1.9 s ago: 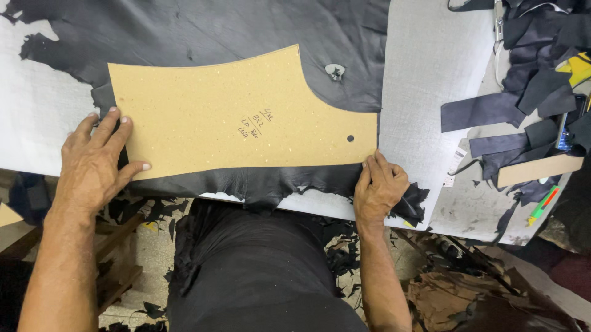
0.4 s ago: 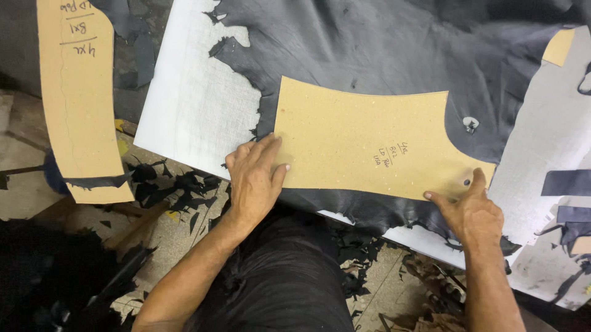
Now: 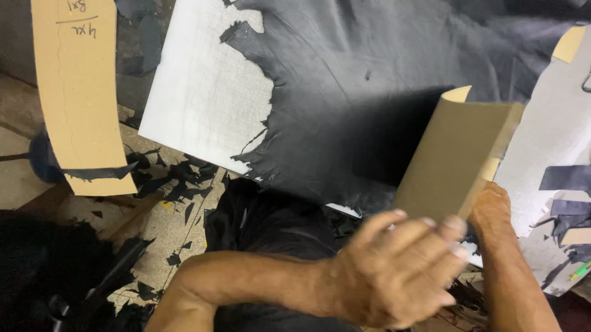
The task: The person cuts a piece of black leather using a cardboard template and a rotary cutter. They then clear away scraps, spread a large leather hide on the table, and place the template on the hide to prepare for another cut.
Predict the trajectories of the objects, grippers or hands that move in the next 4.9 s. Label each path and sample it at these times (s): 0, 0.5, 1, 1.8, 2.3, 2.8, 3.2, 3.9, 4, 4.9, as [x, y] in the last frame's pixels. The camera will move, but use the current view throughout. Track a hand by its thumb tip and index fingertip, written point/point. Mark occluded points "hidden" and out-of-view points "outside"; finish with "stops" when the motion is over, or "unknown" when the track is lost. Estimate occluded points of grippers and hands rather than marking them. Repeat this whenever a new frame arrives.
tan cardboard template with a punched hole: [457, 157] [382, 136] [382, 137] [539, 236] [480, 235] [385, 138] [382, 143] [387, 134] stops
left hand: [443, 293]/[440, 243] [299, 163]/[291, 134] [288, 160]/[285, 135] outside [504, 252]/[563, 237] [283, 139]/[285, 120] [339, 155]/[327, 106] [335, 145]/[327, 93] [336, 145]/[327, 93] [332, 150]/[336, 90]
right hand: [432, 190]/[472, 162] [427, 187]/[467, 160] [426, 185]/[468, 157] [433, 181]/[480, 144] [428, 169]/[470, 138] [422, 174]/[462, 151] [419, 182]/[454, 157] [420, 183]/[449, 162] [420, 185]/[448, 165] [407, 194]/[432, 175]

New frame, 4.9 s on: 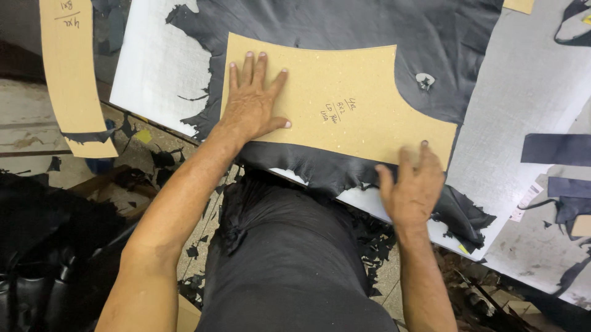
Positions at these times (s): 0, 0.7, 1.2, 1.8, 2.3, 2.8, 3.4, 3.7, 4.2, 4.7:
tan cardboard template with a punched hole: [331, 100] [326, 101] [326, 101] [326, 101] [326, 101] [324, 103] [330, 103] [316, 101] [323, 106] [320, 107]
left hand: [292, 126]/[290, 68] [336, 138]/[327, 82] [337, 137]/[327, 80] [333, 136]/[323, 77] [307, 125]/[292, 77] [258, 131]/[232, 87] [251, 134]/[223, 89] [248, 133]/[220, 87] stops
right hand: [374, 171]/[397, 149] [304, 180]/[304, 173] [298, 186]/[297, 169] [304, 183]/[295, 177] [419, 173]/[432, 159] [415, 176]/[427, 164] [418, 186]/[423, 176] [347, 194]/[351, 180] [416, 177]/[424, 167] [408, 179]/[417, 169]

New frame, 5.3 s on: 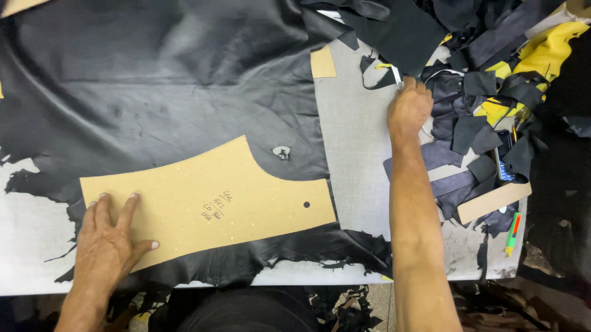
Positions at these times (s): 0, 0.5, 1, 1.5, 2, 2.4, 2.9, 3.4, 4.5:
slim metal cutting knife: [398, 79] [291, 169] [135, 169] [126, 173] [223, 160] [291, 130] [266, 151] [303, 189] [354, 239]
left hand: [160, 245]/[133, 197] [188, 232]/[156, 190] [193, 228]/[147, 183] [192, 232]/[143, 188] [186, 237]/[133, 189] [194, 232]/[148, 186] [270, 210]/[249, 156] [268, 210]/[246, 157] [310, 229]/[323, 197]
right hand: [398, 88]/[406, 71] [289, 182]/[289, 167] [149, 176]/[126, 167] [146, 185]/[118, 170] [232, 170]/[211, 157] [298, 139]/[277, 130] [274, 161]/[269, 144] [317, 200]/[300, 186] [364, 250]/[352, 236]

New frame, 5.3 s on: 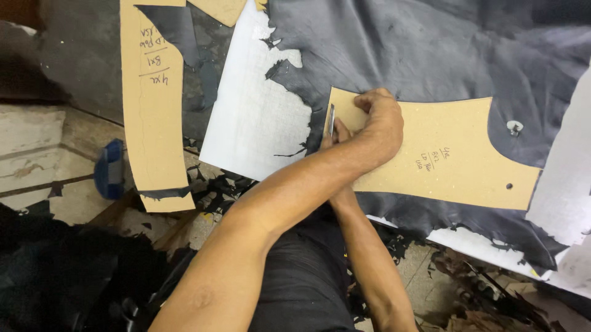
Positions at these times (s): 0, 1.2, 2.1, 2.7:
slim metal cutting knife: [331, 122] [321, 210] [423, 201] [522, 222]
left hand: [358, 135]/[369, 112] [367, 141]/[384, 126] [306, 167]/[358, 136] [341, 165]/[351, 115]
right hand: [322, 138]/[334, 123] [325, 224]/[326, 210] [431, 216]/[420, 196] [523, 229]/[524, 218]

